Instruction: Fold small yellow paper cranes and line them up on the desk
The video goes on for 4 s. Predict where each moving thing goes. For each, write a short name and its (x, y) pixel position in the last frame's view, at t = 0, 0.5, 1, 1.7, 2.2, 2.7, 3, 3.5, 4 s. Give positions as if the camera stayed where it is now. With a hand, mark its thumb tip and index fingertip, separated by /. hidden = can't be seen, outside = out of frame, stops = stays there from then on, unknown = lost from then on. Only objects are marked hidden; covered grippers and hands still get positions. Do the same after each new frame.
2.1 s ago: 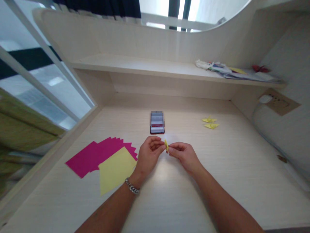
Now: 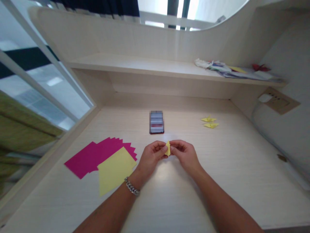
small yellow paper crane: (168, 150) (168, 153) (168, 156) (168, 157) (168, 155) (168, 153) (168, 152) (167, 151) (168, 149)
left hand: (169, 148)/(169, 147) (170, 149)/(170, 151) (170, 151)/(170, 153) (170, 152)/(170, 154) (169, 149)/(169, 151) (169, 149)/(168, 150) (169, 149)/(169, 148) stops
right hand: (170, 148)/(169, 144) (171, 148)/(169, 145) (170, 150)/(170, 149) (172, 153)/(173, 153) (173, 152)/(171, 153) (172, 150)/(170, 151) stops

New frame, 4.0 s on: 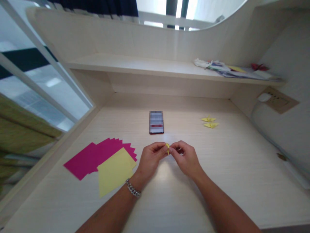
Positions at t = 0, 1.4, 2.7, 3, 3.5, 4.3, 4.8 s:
left hand: (168, 149)/(168, 146) (168, 147)/(169, 147) (167, 147)/(166, 147) (167, 148)/(167, 146) (165, 146)/(165, 140) (168, 148)/(168, 147) (166, 146)/(162, 138)
right hand: (171, 150)/(170, 150) (170, 148)/(168, 150) (172, 147)/(169, 147) (172, 148)/(169, 148) (176, 142)/(174, 142) (172, 148)/(167, 147) (173, 144)/(172, 143)

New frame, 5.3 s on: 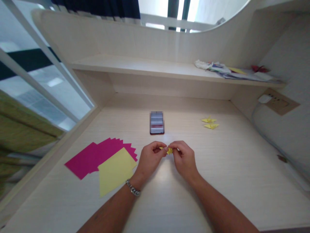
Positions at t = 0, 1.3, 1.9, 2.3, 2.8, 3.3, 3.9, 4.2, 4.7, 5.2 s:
small yellow paper crane: (169, 150) (169, 151) (169, 148) (170, 150) (170, 147) (170, 147) (171, 145) (171, 144) (170, 143) (172, 140)
left hand: (167, 149)/(167, 148) (168, 148)/(167, 156) (165, 145)/(166, 151) (170, 147)/(168, 155) (167, 146)/(167, 152) (166, 145)/(167, 152) (166, 145)/(165, 150) (164, 143)/(163, 147) (164, 145)/(162, 149) (166, 145)/(165, 152)
right hand: (175, 149)/(168, 149) (171, 150)/(172, 154) (175, 147)/(175, 150) (171, 149)/(173, 154) (174, 146)/(175, 151) (177, 145)/(175, 152) (179, 139)/(179, 144) (182, 138)/(181, 143) (180, 137)/(181, 144) (173, 146)/(174, 143)

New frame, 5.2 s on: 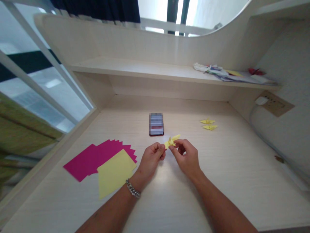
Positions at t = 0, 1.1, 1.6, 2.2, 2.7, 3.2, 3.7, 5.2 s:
small yellow paper crane: (171, 142) (216, 133) (215, 134) (215, 133) (216, 136) stops
yellow square paper sheet: (115, 172) (115, 172) (115, 172) (115, 172) (115, 172) (120, 171) (120, 170) (165, 157)
left hand: (165, 147)/(164, 153) (178, 165)/(177, 168) (178, 163)/(176, 166) (177, 163)/(176, 165) (135, 169)/(136, 165) (120, 169)/(115, 161) (120, 169)/(115, 163) (156, 157)/(152, 163)
right hand: (172, 147)/(174, 144) (219, 135)/(218, 136) (218, 136)/(217, 136) (218, 137)/(218, 136) (182, 150)/(180, 150) (182, 152)/(181, 151) (182, 151)/(181, 151) (174, 152)/(175, 155)

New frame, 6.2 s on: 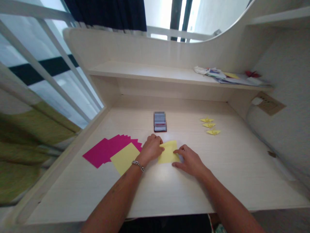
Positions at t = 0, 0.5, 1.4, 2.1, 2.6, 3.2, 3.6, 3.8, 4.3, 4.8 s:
left hand: (162, 149)/(162, 145) (164, 141)/(162, 139) (167, 141)/(168, 143) (168, 146)/(170, 143) (169, 144)/(170, 145) (171, 145)/(172, 143) (171, 145)/(172, 144) (171, 146)/(172, 144) (171, 144)/(171, 145) (168, 141)/(167, 141)
right hand: (173, 165)/(173, 153) (174, 162)/(172, 148) (175, 143)/(172, 141) (175, 145)/(171, 145) (175, 141)/(174, 139) (174, 143)/(173, 139) (174, 143)/(172, 140) (174, 143)/(172, 140) (176, 140)/(178, 139) (173, 140)/(171, 142)

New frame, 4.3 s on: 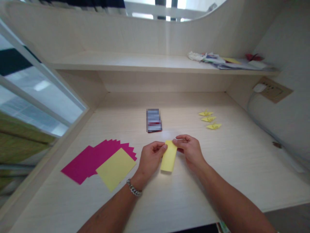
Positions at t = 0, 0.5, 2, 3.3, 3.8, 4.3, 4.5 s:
yellow square paper sheet: (169, 156) (167, 152) (168, 141) (165, 140) (162, 154) (166, 159) (158, 151)
left hand: (168, 146)/(169, 147) (164, 143)/(164, 143) (165, 144)/(167, 145) (166, 144)/(165, 144) (167, 147)/(165, 142) (166, 145)/(161, 140) (157, 139)/(151, 136)
right hand: (174, 141)/(176, 138) (170, 141)/(169, 144) (169, 145)/(170, 148) (167, 146)/(169, 151) (166, 151)/(168, 155) (167, 149)/(166, 151) (170, 152)/(168, 154)

